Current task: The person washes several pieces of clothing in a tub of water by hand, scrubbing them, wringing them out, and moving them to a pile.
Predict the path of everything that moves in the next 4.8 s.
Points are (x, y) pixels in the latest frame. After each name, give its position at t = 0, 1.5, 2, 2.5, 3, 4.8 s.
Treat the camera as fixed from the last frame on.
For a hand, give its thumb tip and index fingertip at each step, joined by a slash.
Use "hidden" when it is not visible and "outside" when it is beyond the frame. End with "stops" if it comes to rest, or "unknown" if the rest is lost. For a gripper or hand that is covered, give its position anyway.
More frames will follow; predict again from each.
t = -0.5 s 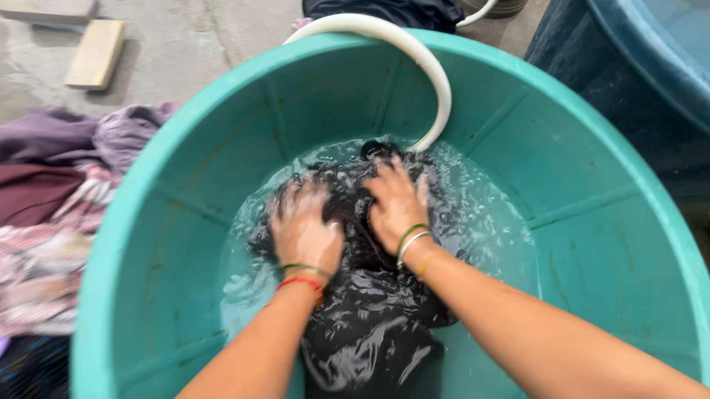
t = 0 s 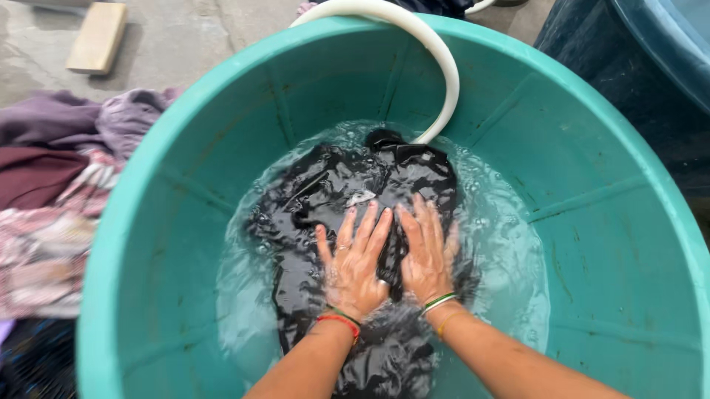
black garment: (355, 249) (368, 263) (362, 239) (402, 224) (426, 324) (430, 245)
left hand: (374, 274)/(387, 211) (331, 241)/(316, 172) (292, 169)/(293, 174) (244, 74)/(257, 67) (351, 262)/(307, 234) unknown
right hand: (413, 255)/(402, 206) (371, 206)/(363, 167) (437, 147)/(437, 159) outside (566, 209)/(581, 185) outside

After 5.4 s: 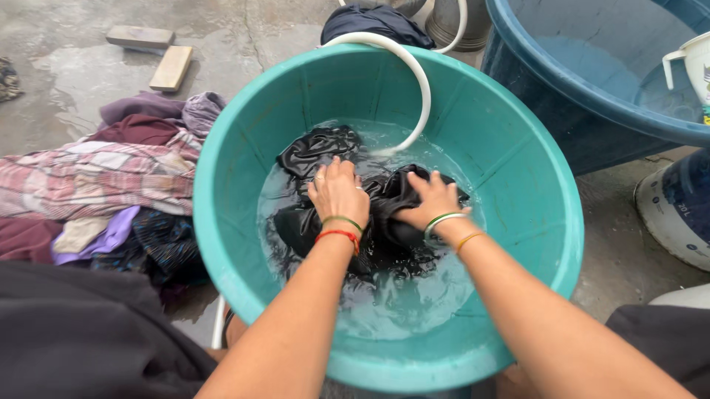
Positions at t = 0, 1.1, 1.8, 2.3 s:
black garment: (361, 211) (358, 200) (369, 194) (375, 205)
left hand: (358, 182)/(352, 172) (369, 202)/(347, 183) (338, 237)/(343, 217) (316, 149)/(314, 147)
right hand: (395, 217)/(413, 176) (373, 222)/(380, 171) (428, 209)/(417, 200) (480, 168)/(448, 165)

